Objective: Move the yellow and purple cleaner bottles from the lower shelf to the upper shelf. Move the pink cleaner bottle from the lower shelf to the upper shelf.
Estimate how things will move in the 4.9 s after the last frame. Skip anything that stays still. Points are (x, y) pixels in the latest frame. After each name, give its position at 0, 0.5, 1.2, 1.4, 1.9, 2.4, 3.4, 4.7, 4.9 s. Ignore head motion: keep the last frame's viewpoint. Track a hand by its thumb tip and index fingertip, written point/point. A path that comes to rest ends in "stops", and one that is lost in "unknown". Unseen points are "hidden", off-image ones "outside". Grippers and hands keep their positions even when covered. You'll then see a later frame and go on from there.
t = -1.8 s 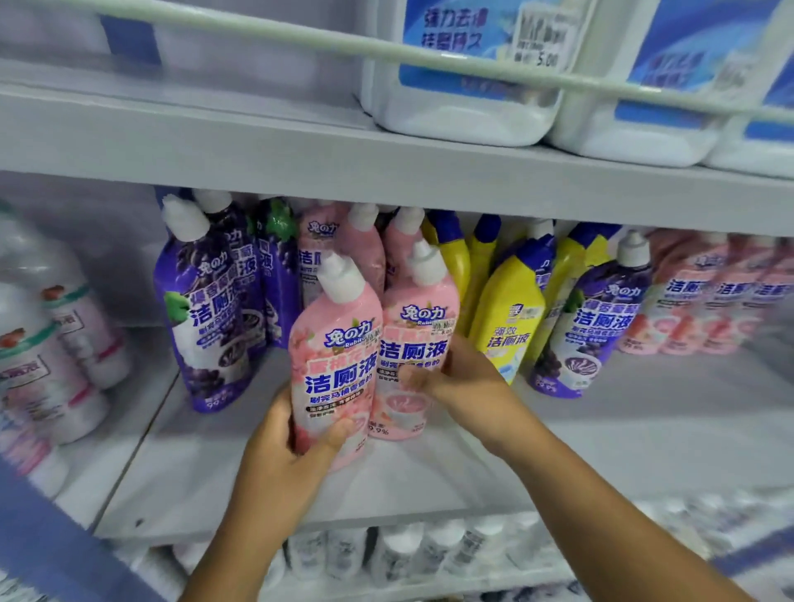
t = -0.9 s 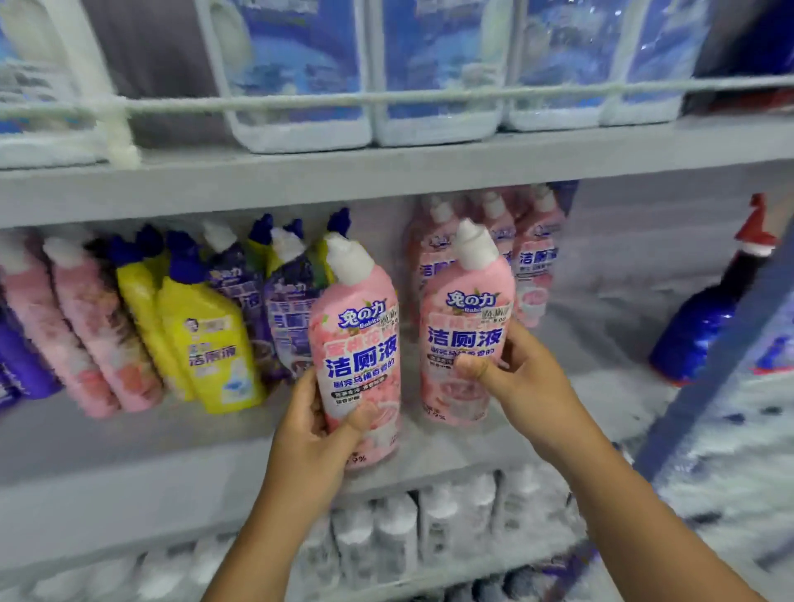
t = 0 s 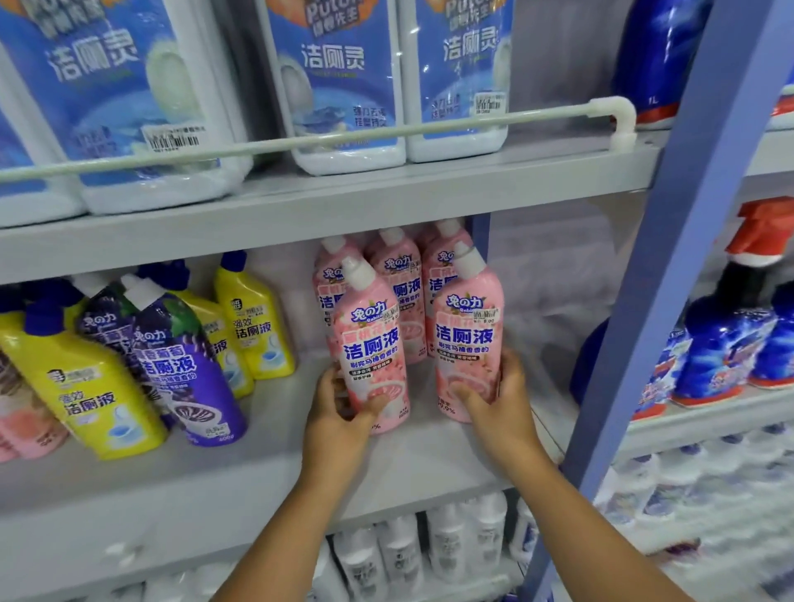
pink cleaner bottle: (370, 350) (393, 317) (400, 311) stops
pink cleaner bottle: (468, 338) (454, 303) (457, 298) (458, 298) (438, 278) stops
pink cleaner bottle: (22, 416) (22, 416) (22, 416) (22, 416) (22, 416) (22, 416) (14, 373) outside (10, 401)
left hand: (385, 398)/(358, 368) (405, 358)/(384, 334) (407, 364)/(388, 342) (410, 364)/(393, 345) (357, 391)/(328, 371) outside outside outside outside
right hand: (455, 386)/(481, 348) (452, 346)/(462, 324) (455, 352)/(468, 319) (458, 351)/(470, 316) (445, 355)/(471, 335) (125, 444)/(125, 418) outside/(2, 387) outside outside

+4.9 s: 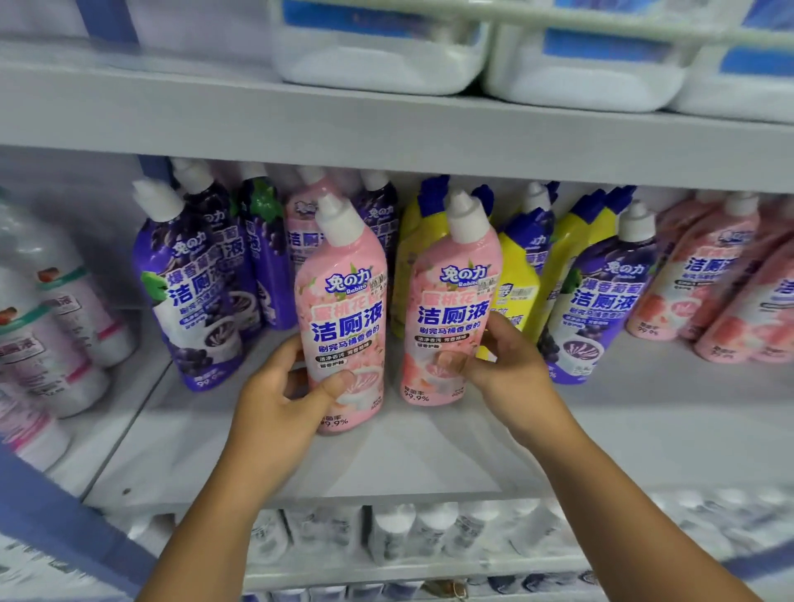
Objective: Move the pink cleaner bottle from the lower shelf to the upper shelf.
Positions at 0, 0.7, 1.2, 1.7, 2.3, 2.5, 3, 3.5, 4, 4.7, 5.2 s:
pink cleaner bottle: (341, 320) (687, 337) (700, 313) (708, 295) (703, 291) (695, 292) (702, 298) stops
pink cleaner bottle: (450, 307) (788, 340) outside outside outside outside outside outside hidden hidden hidden
pink cleaner bottle: (310, 223) (310, 223) (310, 223) (310, 223) (310, 223) (310, 223) (310, 223) (310, 223) (310, 223) (325, 268) (302, 275)
left hand: (344, 382)/(335, 341) (692, 388)/(692, 357) (702, 357)/(696, 331) (702, 334)/(698, 313) (703, 327)/(686, 307) (698, 326)/(675, 308) (704, 324)/(666, 300) (546, 348)/(514, 332) (347, 312)/(325, 300) (336, 171)/(316, 168) (277, 198)/(271, 210)
right hand: (441, 366)/(449, 325) (781, 381)/(789, 346) outside outside outside outside outside (638, 371)/(636, 334) (444, 334)/(449, 302) (394, 292)/(405, 270) (382, 275)/(376, 253)

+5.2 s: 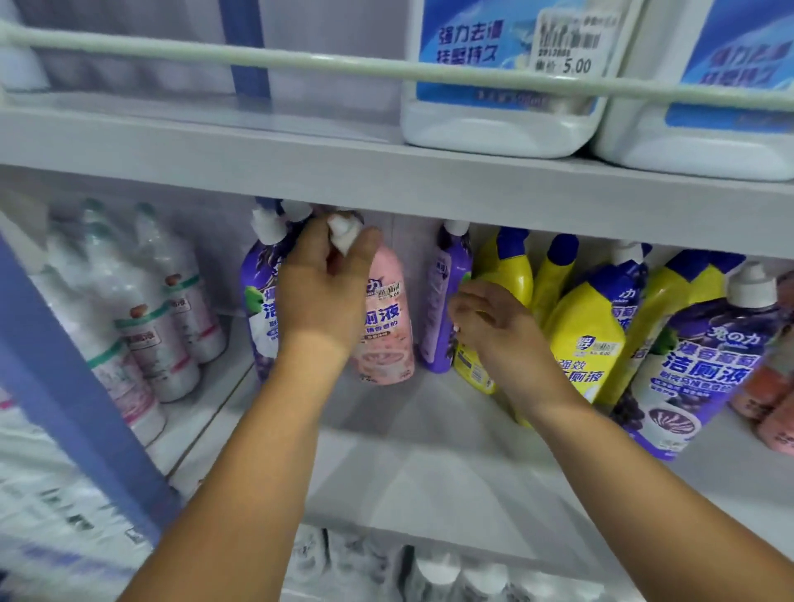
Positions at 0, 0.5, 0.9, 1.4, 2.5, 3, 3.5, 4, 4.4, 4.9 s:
pink cleaner bottle: (378, 304) (292, 377) (298, 375) (360, 370) (375, 371) (375, 371) (375, 371) (375, 371) (375, 371) (241, 345)
purple cleaner bottle: (263, 295) (263, 295) (263, 295) (263, 295) (260, 335) (249, 377) (557, 416) (582, 388) stops
purple cleaner bottle: (298, 230) (298, 230) (298, 230) (298, 230) (308, 276) (433, 309) (657, 401) (663, 404) (625, 369) (625, 369)
purple cleaner bottle: (347, 274) (347, 282) (379, 300) (513, 346) (520, 319) stops
left hand: (369, 233)/(361, 244) (304, 282)/(290, 270) (317, 338)/(298, 293) (382, 334)/(367, 288) (278, 324)/(247, 287) (259, 378)/(236, 344) (596, 444)/(563, 377) (605, 416)/(538, 357) (398, 382)/(323, 341) (267, 359)/(231, 320)
right hand: (454, 312)/(451, 290) (338, 261)/(357, 246) (381, 285)/(394, 270) (510, 331)/(531, 309) (283, 265)/(305, 227) (404, 282)/(425, 244) (705, 379)/(721, 324) (721, 387)/(750, 337) (582, 416)/(576, 377) (336, 284)/(338, 270)

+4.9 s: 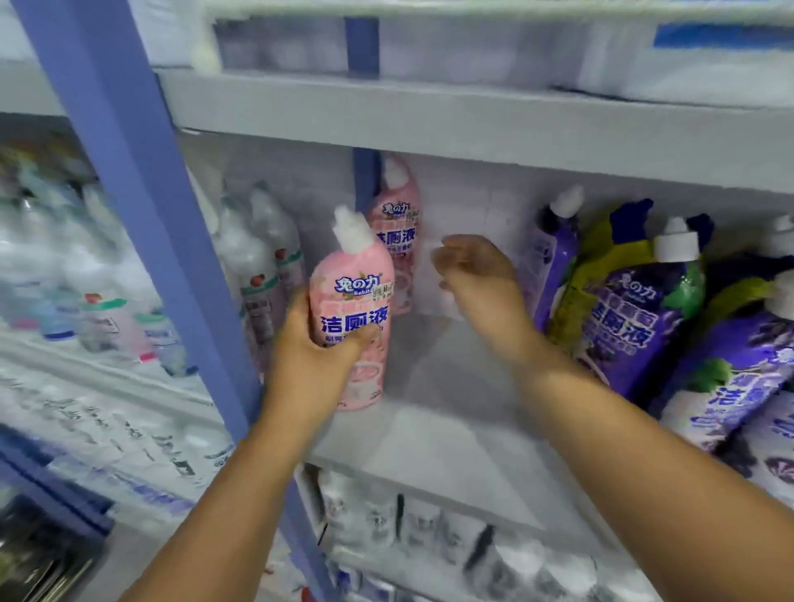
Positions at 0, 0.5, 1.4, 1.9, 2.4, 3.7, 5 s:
pink cleaner bottle: (351, 317) (341, 302) (479, 360) outside outside outside outside
pink cleaner bottle: (396, 236) (397, 220) (641, 388) outside outside outside outside
left hand: (373, 332)/(342, 292) (357, 323)/(310, 281) (498, 393)/(479, 364) outside outside outside outside
right hand: (437, 263)/(440, 249) (358, 226)/(387, 220) (648, 392)/(671, 351) outside outside outside outside

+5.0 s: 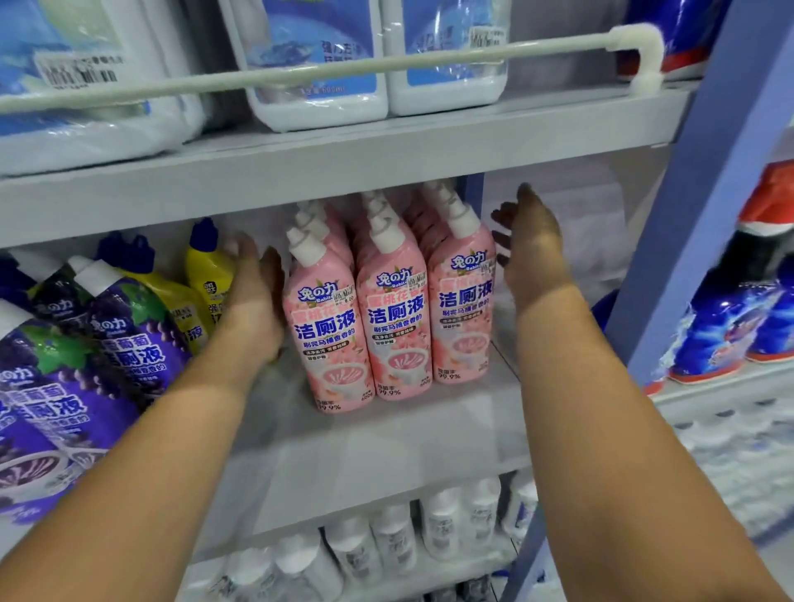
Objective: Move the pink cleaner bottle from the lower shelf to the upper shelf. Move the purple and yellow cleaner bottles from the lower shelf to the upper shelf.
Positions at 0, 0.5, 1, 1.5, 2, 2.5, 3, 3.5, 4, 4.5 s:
purple cleaner bottle: (19, 465) (19, 465) (19, 465) (19, 465) (19, 465) (19, 465) (19, 465) outside outside outside
purple cleaner bottle: (62, 391) (62, 391) (62, 391) (62, 391) (62, 391) (62, 391) (62, 391) (96, 401) outside outside
left hand: (262, 225)/(296, 246) (271, 233)/(316, 249) (259, 246)/(303, 258) (288, 292)/(332, 288) (299, 318)/(309, 320) (318, 366)/(290, 345) outside (6, 475)/outside outside outside
right hand: (515, 188)/(489, 208) (487, 185)/(448, 216) (507, 203)/(460, 229) (507, 269)/(462, 281) (449, 325)/(476, 297) (451, 340)/(492, 317) (189, 454)/(194, 428) (87, 459)/(106, 406) outside outside

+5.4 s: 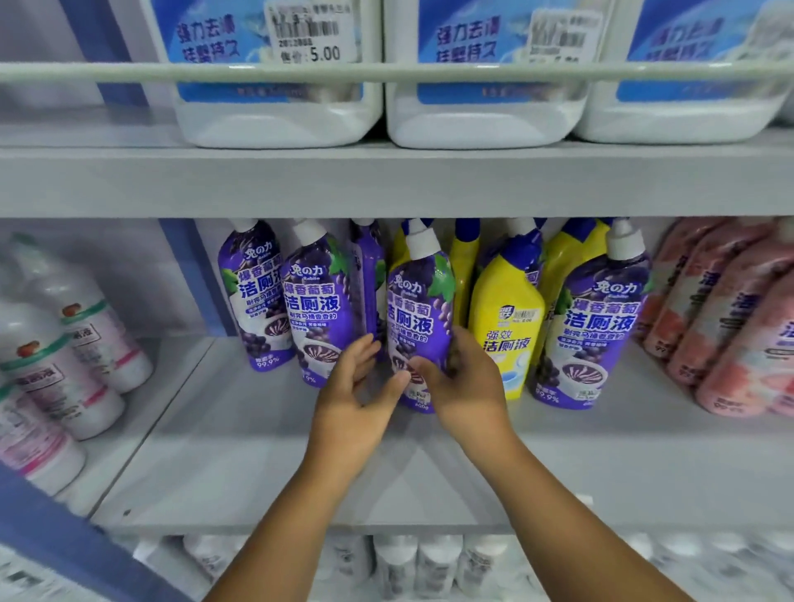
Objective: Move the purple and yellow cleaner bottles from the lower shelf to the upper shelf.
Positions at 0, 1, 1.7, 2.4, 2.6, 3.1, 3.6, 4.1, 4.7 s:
purple cleaner bottle: (419, 317) (295, 326) (293, 319) stops
purple cleaner bottle: (592, 320) (561, 357) (246, 371) stops
purple cleaner bottle: (525, 254) (525, 254) (525, 254) (506, 301) (509, 304) (521, 369) (336, 409) (141, 392) (174, 366)
yellow cleaner bottle with blue cap: (506, 323) (506, 323) (502, 328) (440, 349) (440, 348) (458, 313) (458, 313) (458, 313) (439, 337)
left hand: (403, 377)/(380, 338) (358, 381)/(337, 362) (268, 387)/(239, 360) (459, 377)/(429, 345) (459, 369)/(433, 339) (459, 346)/(441, 339) (353, 450)/(323, 398) (176, 410)/(136, 389) (423, 369)/(394, 323)
right hand: (414, 361)/(427, 334) (558, 374)/(569, 346) (500, 337)/(513, 318) (506, 229)/(517, 220) (512, 238)/(513, 233) (515, 288)/(518, 283) (328, 332)/(318, 300) (459, 323)/(474, 307) (436, 358)/(444, 336)

